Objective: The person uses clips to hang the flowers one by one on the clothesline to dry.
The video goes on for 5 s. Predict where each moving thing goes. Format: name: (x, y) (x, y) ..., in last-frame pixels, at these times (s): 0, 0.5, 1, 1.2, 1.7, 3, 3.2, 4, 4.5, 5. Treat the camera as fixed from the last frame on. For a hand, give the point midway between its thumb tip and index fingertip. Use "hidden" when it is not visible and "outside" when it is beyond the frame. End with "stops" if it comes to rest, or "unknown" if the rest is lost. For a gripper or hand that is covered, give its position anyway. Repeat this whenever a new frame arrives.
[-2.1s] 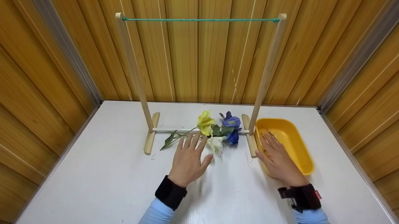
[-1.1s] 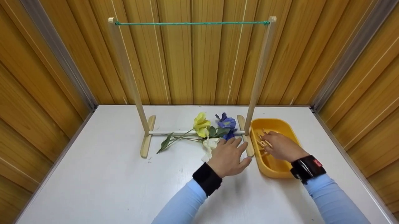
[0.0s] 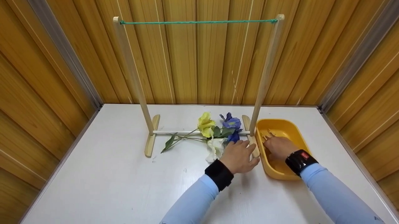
beige clothes clip: hidden (265, 138) (251, 136) (245, 140) (234, 147) (232, 149) (232, 149) (233, 146) (235, 146) (238, 145)
left hand: (261, 153) (257, 151) (245, 145) (239, 145) (233, 148) (235, 154) (235, 156) (235, 158) (229, 155) (214, 148)
right hand: (271, 155) (272, 141) (253, 141) (247, 143) (236, 148) (235, 149) (235, 150) (233, 152) (234, 152) (239, 150)

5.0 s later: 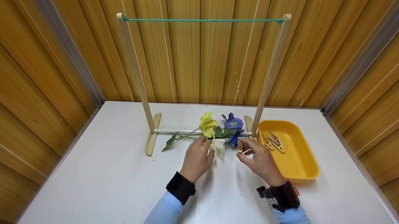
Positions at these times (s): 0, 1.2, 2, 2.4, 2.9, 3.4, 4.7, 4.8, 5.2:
yellow artificial flower: (205, 125) (205, 125) (206, 127) (207, 122) (211, 117) (220, 117) (234, 155) (234, 157) (233, 163)
beige clothes clip: (240, 146) (243, 146) (247, 145) (248, 145) (249, 144) (253, 142) (261, 139) stops
left hand: (215, 148) (194, 141) (191, 137) (191, 132) (194, 127) (201, 129) (211, 161) (211, 162) (211, 166)
right hand: (241, 151) (245, 149) (249, 149) (249, 149) (250, 148) (254, 147) (262, 142) (262, 142) (259, 144)

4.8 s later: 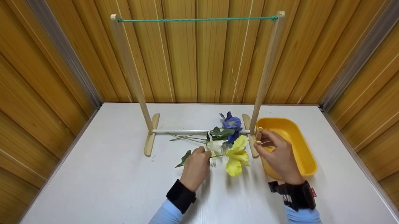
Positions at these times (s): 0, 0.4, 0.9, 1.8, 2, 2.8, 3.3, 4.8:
yellow artificial flower: (231, 155) (231, 161) (230, 166) (229, 167) (229, 167) (227, 168) (225, 167) (227, 163)
left hand: (210, 161) (210, 165) (209, 165) (214, 167) (213, 165) (199, 166) (191, 162) (190, 156)
right hand: (259, 140) (257, 142) (256, 143) stops

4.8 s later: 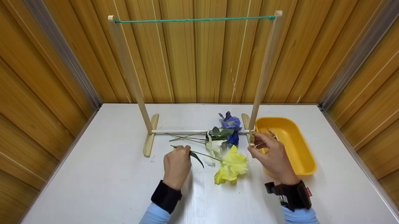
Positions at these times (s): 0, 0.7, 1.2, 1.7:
yellow artificial flower: (226, 163) (217, 181) (212, 170) (215, 160)
left hand: (189, 156) (201, 140) (214, 133) (219, 128)

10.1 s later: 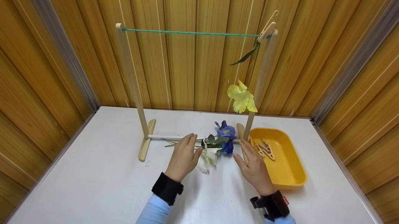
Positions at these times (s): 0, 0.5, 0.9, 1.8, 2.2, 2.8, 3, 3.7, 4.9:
beige clothes clip: (269, 153) (269, 153) (269, 153) (269, 153) (269, 153) (268, 150) (267, 150) (266, 145) (232, 153)
left hand: (202, 143) (204, 153) (205, 158) (241, 162) (256, 162) (260, 164) (260, 163) (248, 163) (232, 162)
right hand: (240, 150) (240, 156) (243, 156) (265, 151) (274, 150) (270, 153) (270, 152) (267, 148) (238, 153)

